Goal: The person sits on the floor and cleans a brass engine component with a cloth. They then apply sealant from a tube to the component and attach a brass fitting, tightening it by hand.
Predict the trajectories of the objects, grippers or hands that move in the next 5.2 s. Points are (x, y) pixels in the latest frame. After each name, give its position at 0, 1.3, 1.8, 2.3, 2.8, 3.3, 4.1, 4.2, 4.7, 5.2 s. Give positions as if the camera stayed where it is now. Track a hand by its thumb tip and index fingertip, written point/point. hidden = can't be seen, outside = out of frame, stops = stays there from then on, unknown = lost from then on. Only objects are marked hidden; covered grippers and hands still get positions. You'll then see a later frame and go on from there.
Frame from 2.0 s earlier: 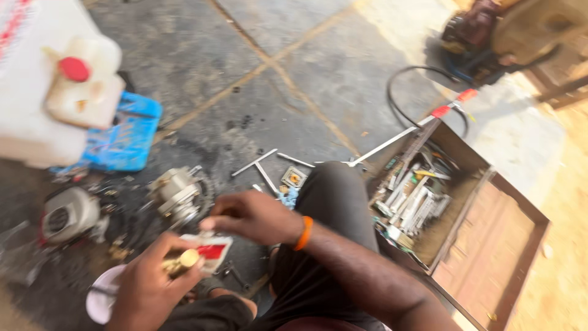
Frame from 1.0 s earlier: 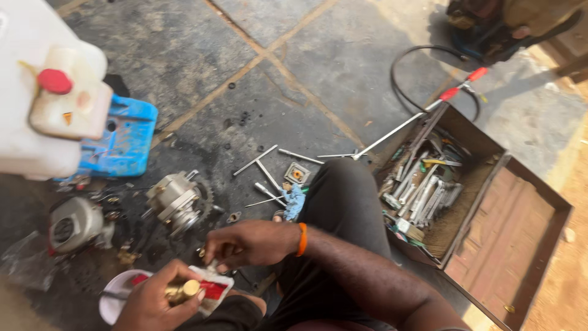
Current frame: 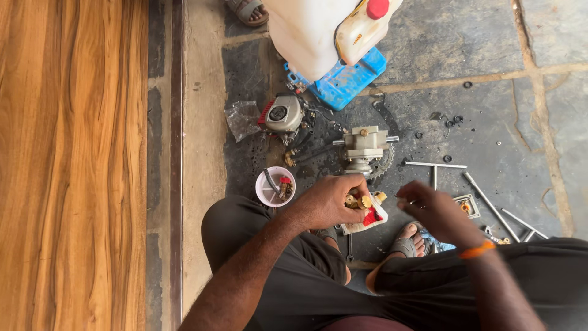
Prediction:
brass valve manifold: (359, 201) (355, 192) (363, 203) (366, 205) (368, 208) (369, 213) (350, 195) (359, 191) stops
red and white sealant pouch: (369, 215) (376, 176) (383, 177) (394, 179) (395, 184) (398, 187) (391, 188) (385, 188) (382, 196) (383, 193)
left hand: (367, 220)/(363, 202) (371, 204)/(359, 190) (373, 215)/(366, 199) (378, 218)/(372, 202) (377, 220)/(371, 202) (378, 228)/(375, 208) (363, 204)/(355, 193) (371, 205)/(364, 195) (370, 200)/(360, 186) (374, 197)/(366, 186)
right hand: (402, 206)/(402, 197) (374, 200)/(366, 196) (384, 195)/(378, 191) (390, 200)/(381, 186) (401, 186)/(394, 183) (388, 191)/(384, 184) (394, 189)/(386, 187) (379, 191)/(372, 188) (383, 199)/(386, 189) (379, 202)/(388, 180)

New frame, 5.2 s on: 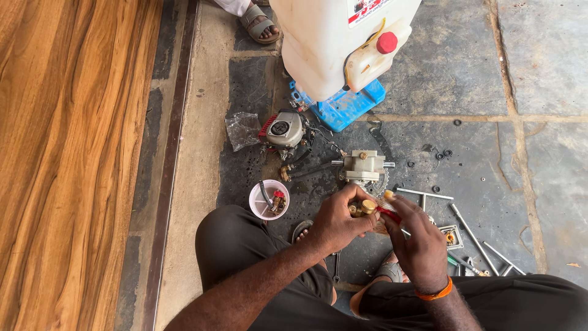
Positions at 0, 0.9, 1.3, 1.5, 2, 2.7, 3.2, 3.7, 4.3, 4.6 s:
brass valve manifold: (362, 208) (369, 222) (377, 232) (381, 237) (370, 214) (365, 206) (359, 200) (351, 198) (351, 198) (358, 197)
red and white sealant pouch: (387, 213) (391, 209) (394, 207) (397, 211) (388, 208) (378, 210) (372, 208) (349, 227) (374, 220) (374, 220)
left hand: (377, 216)/(370, 205) (383, 232)/(380, 216) (387, 240)/(385, 224) (392, 246)/(389, 230) (384, 225)/(376, 210) (377, 214)/(368, 200) (371, 210)/(362, 196) (365, 198)/(357, 193) (357, 185)/(356, 171) (363, 188)/(364, 172)
right hand: (382, 221)/(393, 201) (391, 224)/(396, 201) (395, 224)/(397, 199) (397, 221)/(401, 201) (385, 228)/(387, 200) (390, 220)/(388, 195) (403, 218)/(401, 198) (379, 225)/(387, 200) (404, 227)/(392, 198) (397, 247)/(384, 192)

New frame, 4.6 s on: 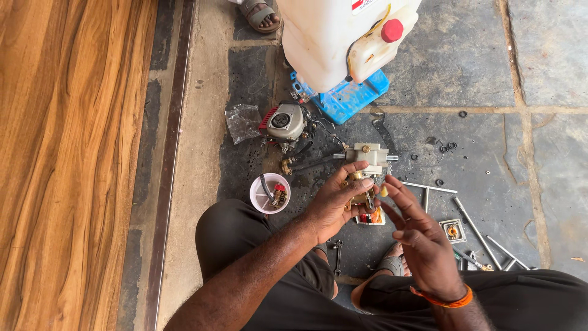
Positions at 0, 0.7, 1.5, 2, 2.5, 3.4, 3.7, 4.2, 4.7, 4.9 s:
brass valve manifold: (360, 191) (364, 191) (375, 206) (368, 223) (361, 209) (360, 205) (360, 198) (357, 188) (344, 178) (331, 172)
left hand: (365, 182)/(366, 166) (380, 198)/(369, 164) (390, 220)/(388, 191) (385, 220)/(379, 211) (370, 201)/(376, 194) (370, 190)/(375, 191) (367, 188)/(362, 179) (372, 186)/(354, 170) (360, 174)/(343, 159) (348, 171)/(331, 158)
right hand: (399, 241)/(388, 186) (386, 250)/(374, 197) (392, 267)/(370, 216) (412, 259)/(375, 226) (390, 260)/(380, 230) (377, 246)/(375, 202) (378, 258)/(365, 217) (371, 237)/(372, 191) (364, 250)/(359, 199) (416, 203)/(418, 179)

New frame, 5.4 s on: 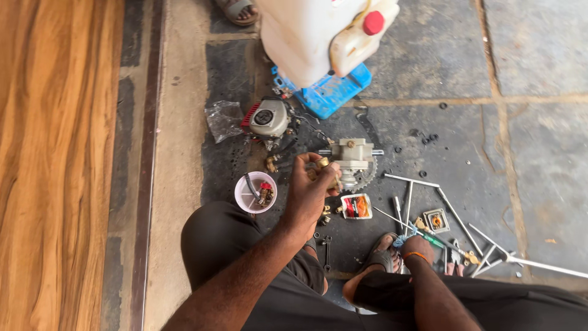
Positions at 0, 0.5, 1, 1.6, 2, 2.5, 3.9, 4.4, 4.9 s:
brass valve manifold: (323, 173) (315, 188) (317, 197) (342, 207) (351, 209) (358, 213) (388, 223) (397, 180) (377, 153)
blue cloth: (404, 241) (396, 247) (390, 242) stops
left hand: (333, 165)/(323, 159) (341, 171)/(328, 160) (345, 176)/(333, 163) (355, 193)/(342, 172) (362, 203)/(342, 172) (362, 185)/(355, 189) (367, 197)/(384, 218) (361, 186)/(331, 139) (357, 193)/(331, 147)
right hand: (407, 242)/(410, 244) (388, 235)/(399, 241) (391, 242)/(403, 231) (358, 210)/(375, 177) (363, 217)/(375, 184) (368, 219)/(376, 181) (377, 216)/(405, 192) (395, 170)/(397, 161) (373, 161)/(373, 152)

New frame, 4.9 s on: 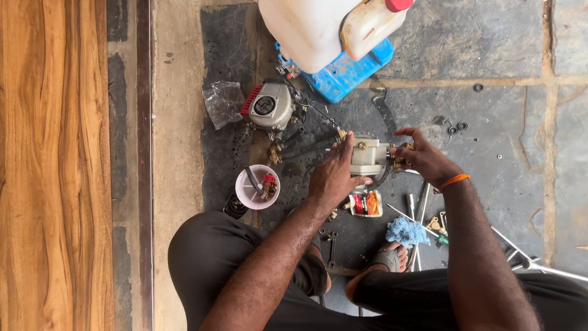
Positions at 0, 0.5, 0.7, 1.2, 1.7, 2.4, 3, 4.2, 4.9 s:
brass valve manifold: (402, 158) (398, 160) (398, 166) (398, 171) stops
red and white sealant pouch: (366, 203) (366, 203) (366, 203) (366, 203) (366, 203) (366, 203) (366, 227) (394, 234) (414, 242)
blue cloth: (407, 232) (407, 232) (407, 232) (395, 227) (338, 261) (389, 271) (425, 285) stops
left hand: (372, 186)/(346, 133) (369, 188)/(346, 136) (373, 190)/(345, 135) (371, 142)/(341, 108) (356, 177)/(363, 174) (357, 184)/(363, 177) (367, 191)/(364, 182) (389, 224)/(388, 221) (397, 215)/(396, 232)
right hand: (394, 150)/(395, 137) (389, 153)/(392, 133) (392, 144)/(407, 124) (400, 225)/(404, 218) (350, 231)/(361, 213) (400, 240)/(406, 225) (374, 211)/(378, 204) (401, 211)/(390, 208) (433, 206)/(419, 193)

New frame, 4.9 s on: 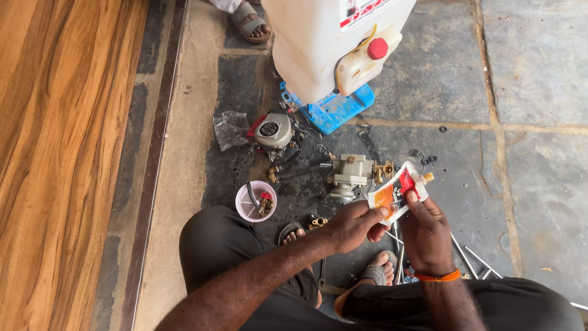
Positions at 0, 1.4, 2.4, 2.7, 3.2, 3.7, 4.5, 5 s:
red and white sealant pouch: (398, 193) (402, 197) (412, 206) (405, 208) (409, 207) (392, 216) (372, 227) (364, 229)
left hand: (384, 208)/(384, 226) (378, 209)/(373, 223) (396, 231)/(383, 231) (396, 238)/(385, 237) (393, 233)/(381, 231) (379, 205)/(372, 187) (368, 212)/(361, 212) (366, 213)/(365, 208)
right hand: (412, 197)/(399, 188) (392, 205)/(381, 187) (418, 191)/(408, 181) (400, 202)/(388, 193) (413, 189)/(397, 184) (392, 201)/(382, 199) (395, 218)/(389, 209) (387, 222)/(382, 209)

